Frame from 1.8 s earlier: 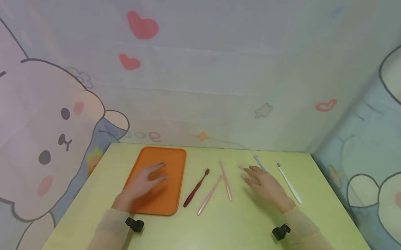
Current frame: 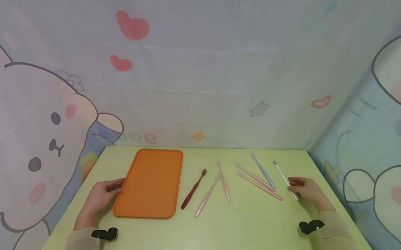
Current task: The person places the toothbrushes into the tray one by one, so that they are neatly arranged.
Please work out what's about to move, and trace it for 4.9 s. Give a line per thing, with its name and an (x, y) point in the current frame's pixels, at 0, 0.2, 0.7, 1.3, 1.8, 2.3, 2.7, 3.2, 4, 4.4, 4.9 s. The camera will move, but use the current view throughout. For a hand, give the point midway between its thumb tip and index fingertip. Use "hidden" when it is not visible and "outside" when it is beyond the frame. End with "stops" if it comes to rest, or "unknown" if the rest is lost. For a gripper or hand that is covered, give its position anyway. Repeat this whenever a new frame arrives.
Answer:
white toothbrush: (287, 182) (287, 182) (286, 182) (286, 181) (286, 183) (286, 181) (279, 177) (266, 173) (234, 172) (211, 177) (180, 183)
right hand: (282, 178) (282, 179) (281, 179) (281, 180) (281, 181) (280, 179) (273, 176) (260, 172) (230, 171) (209, 176) (180, 182)

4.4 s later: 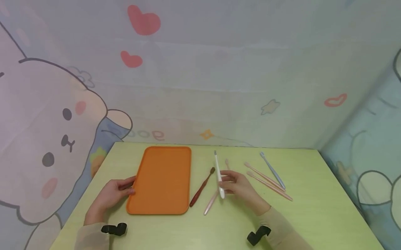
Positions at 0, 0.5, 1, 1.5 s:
white toothbrush: (219, 176) (188, 181) (172, 182) (162, 180)
right hand: (217, 175) (188, 180) (173, 180) (162, 179)

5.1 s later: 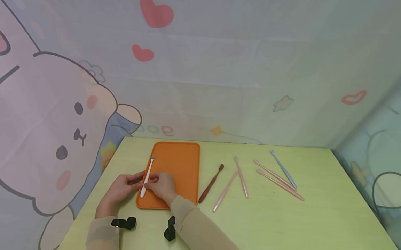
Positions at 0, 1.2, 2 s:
right hand: (149, 178) (174, 172) (212, 164)

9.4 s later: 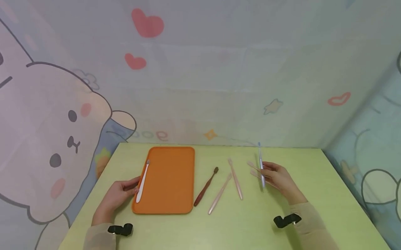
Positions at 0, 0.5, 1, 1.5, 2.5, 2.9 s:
light blue toothbrush: (261, 166) (246, 167) (234, 168) (226, 169) (199, 181) (187, 181)
right hand: (255, 165) (242, 165) (229, 167) (223, 168) (198, 178) (187, 179)

